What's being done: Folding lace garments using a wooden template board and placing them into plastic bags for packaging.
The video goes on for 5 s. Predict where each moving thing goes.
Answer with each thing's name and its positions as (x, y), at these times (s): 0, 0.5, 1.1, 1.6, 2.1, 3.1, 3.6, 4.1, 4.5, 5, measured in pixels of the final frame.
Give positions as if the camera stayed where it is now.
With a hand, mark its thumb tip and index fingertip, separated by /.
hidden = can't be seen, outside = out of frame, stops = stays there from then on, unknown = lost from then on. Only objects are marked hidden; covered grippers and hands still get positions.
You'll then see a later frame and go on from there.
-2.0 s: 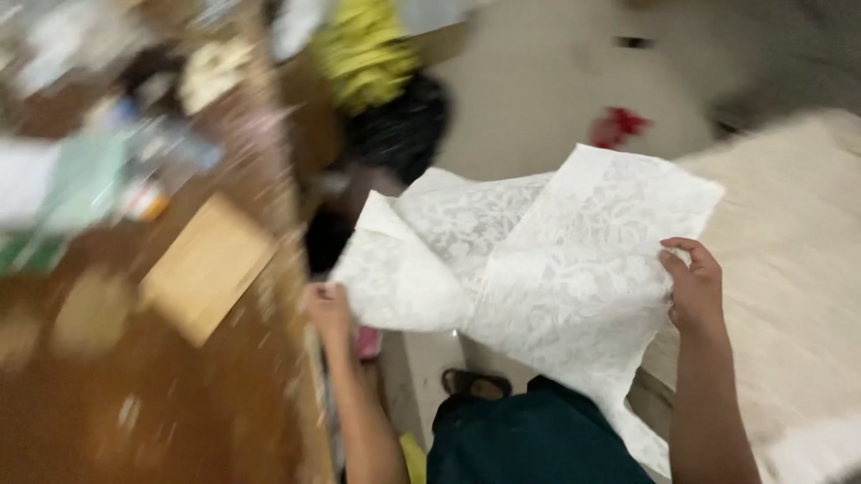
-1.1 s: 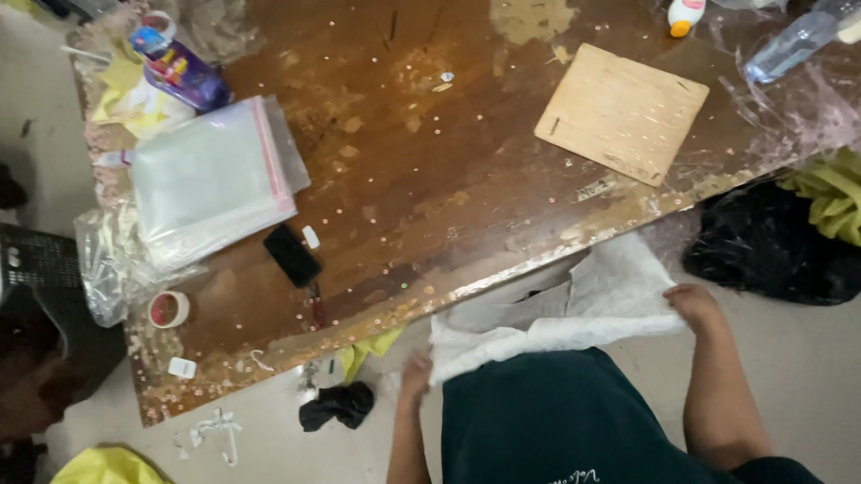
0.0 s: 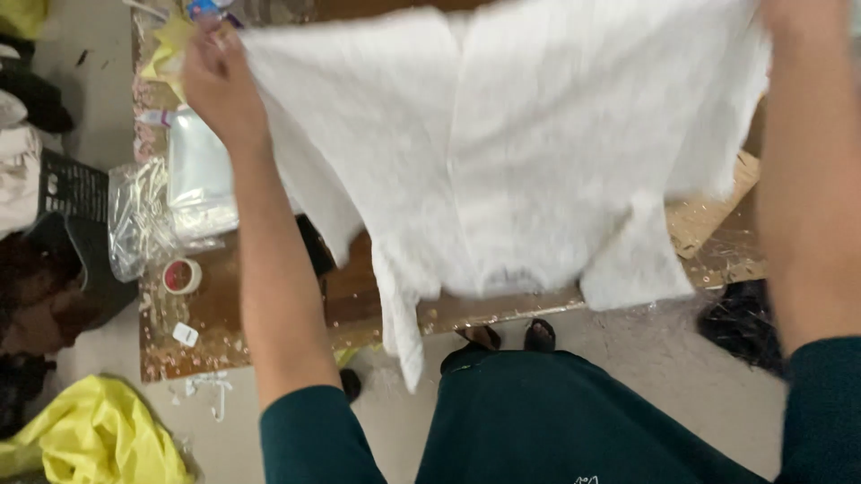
white lace garment: (498, 148) outside (509, 135) (519, 146) (512, 179) (514, 175) (507, 180) stops
wooden template board: (706, 215) (706, 215) (706, 215) (706, 215) (706, 215) (697, 169) (682, 194) (573, 152) (495, 123) (471, 73)
left hand: (217, 33)/(198, 14) (160, 21)/outside (399, 226)/(401, 231) (421, 262)/(421, 266) (397, 276)/(392, 280) (534, 285)/(543, 258) (531, 291)/(537, 263) (523, 259)/(528, 244) (461, 169)/(447, 166) (445, 157)/(435, 144)

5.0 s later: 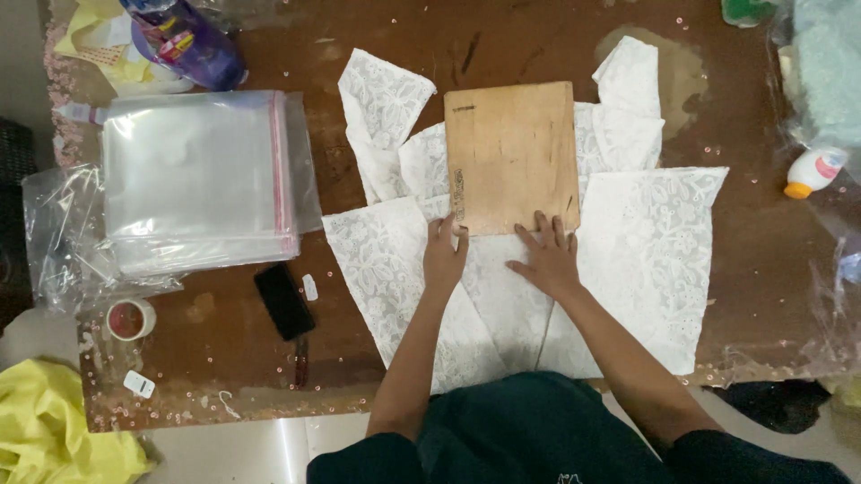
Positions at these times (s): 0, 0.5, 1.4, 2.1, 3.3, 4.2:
white lace garment: (522, 249) (521, 265) (542, 249) (562, 246) (595, 276) (570, 264)
left hand: (462, 235)/(451, 214) (396, 352)/(371, 343) (455, 322)/(447, 314) (490, 363)/(478, 322) (485, 400)/(498, 383) (508, 414)/(516, 376)
right hand: (509, 258)/(518, 226) (463, 314)/(460, 285) (483, 246)/(491, 230) (463, 195)/(485, 168) (544, 403)/(536, 397) (557, 201)/(566, 178)

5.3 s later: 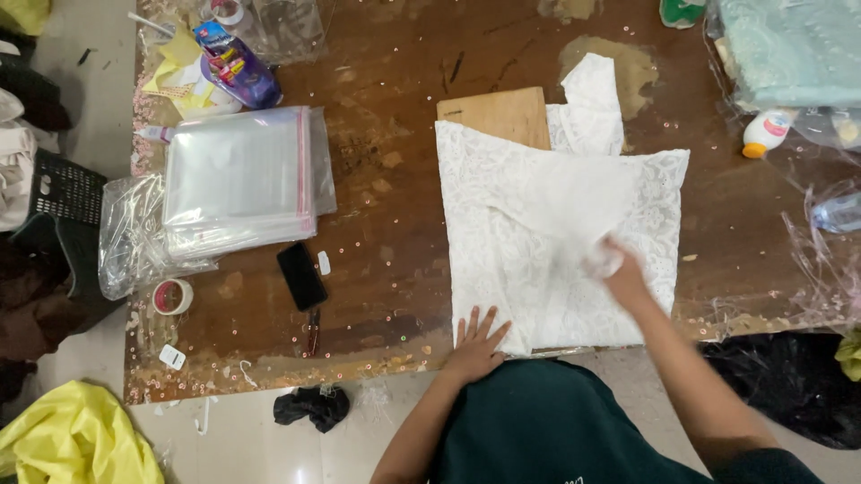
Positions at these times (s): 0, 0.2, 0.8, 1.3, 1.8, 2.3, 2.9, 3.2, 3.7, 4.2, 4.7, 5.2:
white lace garment: (558, 229) (557, 233) (555, 230) (518, 221) (525, 216) (500, 217) (492, 228) (488, 228) (481, 223) (479, 235) (467, 227) (482, 227)
left hand: (500, 353)/(508, 320) (477, 329)/(471, 303) (495, 339)/(495, 312) (483, 334)/(486, 312) (565, 282)/(548, 262) (519, 335)/(510, 330) (503, 320)/(502, 309) (523, 235)/(526, 211) (393, 207)/(396, 194) (372, 244)/(362, 250) (313, 193)/(310, 194) (354, 246)/(351, 260)
right hand: (585, 266)/(606, 244) (559, 341)/(540, 314) (623, 242)/(649, 218) (444, 296)/(440, 270) (612, 169)/(624, 174) (484, 182)/(500, 155) (538, 261)/(551, 243) (504, 285)/(512, 262) stops

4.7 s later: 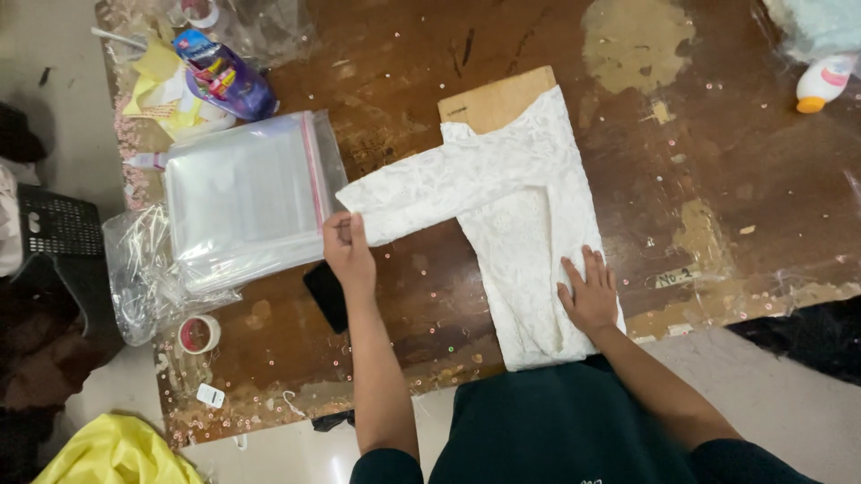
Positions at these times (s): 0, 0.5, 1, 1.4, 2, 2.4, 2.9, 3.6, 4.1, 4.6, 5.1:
white lace garment: (525, 229) (531, 222) (534, 216) (531, 211) (525, 204) (525, 195) (525, 214) (530, 215) (529, 218) (534, 223) (509, 161)
wooden template board: (496, 101) (496, 101) (496, 101) (496, 101) (496, 101) (496, 101) (496, 101) (496, 101) (496, 101) (496, 101) (468, 100)
left hand: (357, 216)/(352, 216) (392, 257)/(388, 271) (385, 270)/(383, 266) (363, 234)/(355, 224) (603, 182)/(603, 154) (523, 187)/(514, 167) (470, 227)/(450, 219) (553, 238)/(539, 208) (550, 320)/(549, 297) (488, 301)/(516, 281) (464, 196)/(464, 206)
right hand: (559, 285)/(563, 260) (563, 283)/(566, 258) (565, 279)/(568, 255) (537, 204)/(549, 175) (515, 229)/(523, 220) (526, 225)/(523, 207) (499, 222)/(493, 209) (502, 220)/(496, 205) (519, 275)/(506, 254) (600, 240)/(568, 221) (566, 165)/(576, 176)

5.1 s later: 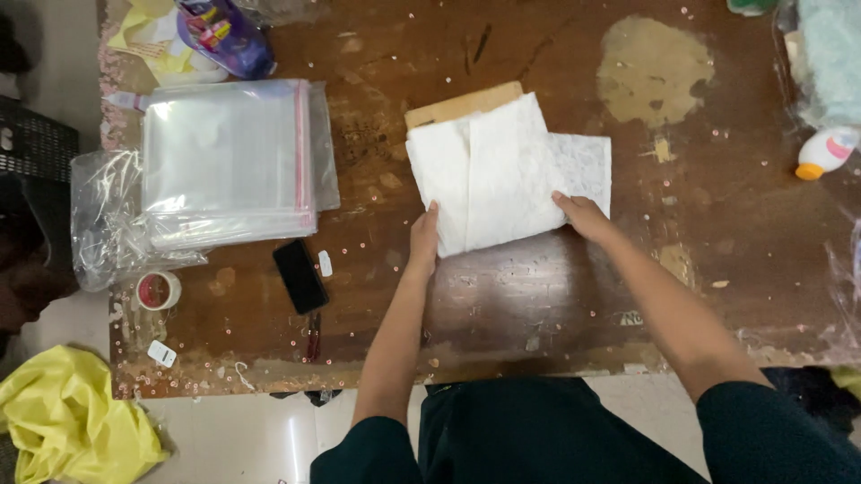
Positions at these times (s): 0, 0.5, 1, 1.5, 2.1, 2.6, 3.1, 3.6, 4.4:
white lace garment: (495, 175) (500, 243) (506, 255) (500, 256) (493, 263) (492, 258) (492, 254) (505, 234) (494, 276)
wooden template board: (464, 105) (475, 167) (479, 179) (476, 180) (518, 351) (513, 338) (517, 336) (548, 305) (673, 247)
left hand: (443, 202)/(443, 210) (440, 273)/(434, 275) (498, 257)/(484, 230) (449, 258)/(428, 252) (428, 301)/(437, 289) (440, 303)/(424, 292) (445, 297)/(443, 296) (465, 289)/(463, 288) (447, 316)/(441, 295)
right hand: (549, 191)/(559, 202) (547, 251)/(558, 256) (502, 246)/(507, 218) (537, 251)/(552, 249) (556, 239)/(554, 223) (562, 274)/(576, 260) (556, 273)/(560, 273) (535, 305)/(546, 295) (704, 311)/(713, 301)

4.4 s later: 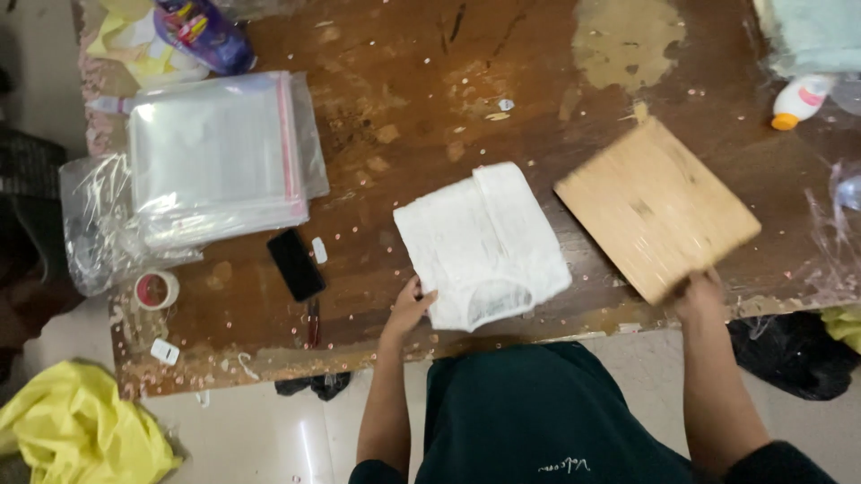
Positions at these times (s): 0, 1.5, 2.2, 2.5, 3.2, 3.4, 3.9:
white lace garment: (482, 247) (468, 240) (457, 229) (489, 256) (605, 306) (590, 309) (569, 307)
wooden template board: (657, 210) (612, 161) stops
clear plastic bag: hidden hidden (196, 138) (357, 223) (457, 238) (458, 232) (470, 228)
left hand: (438, 289)/(432, 271) (393, 236)/(393, 232) (265, 172)/(264, 173) (420, 257)/(412, 247) (528, 279)/(529, 254) (522, 250)/(531, 238) (547, 283)/(558, 264)
right hand: (690, 267)/(698, 256) (443, 224)/(460, 207) (434, 217)/(451, 198) (474, 234)/(496, 219) (593, 276)/(612, 264) (579, 295)/(585, 274) (534, 290)/(546, 278)

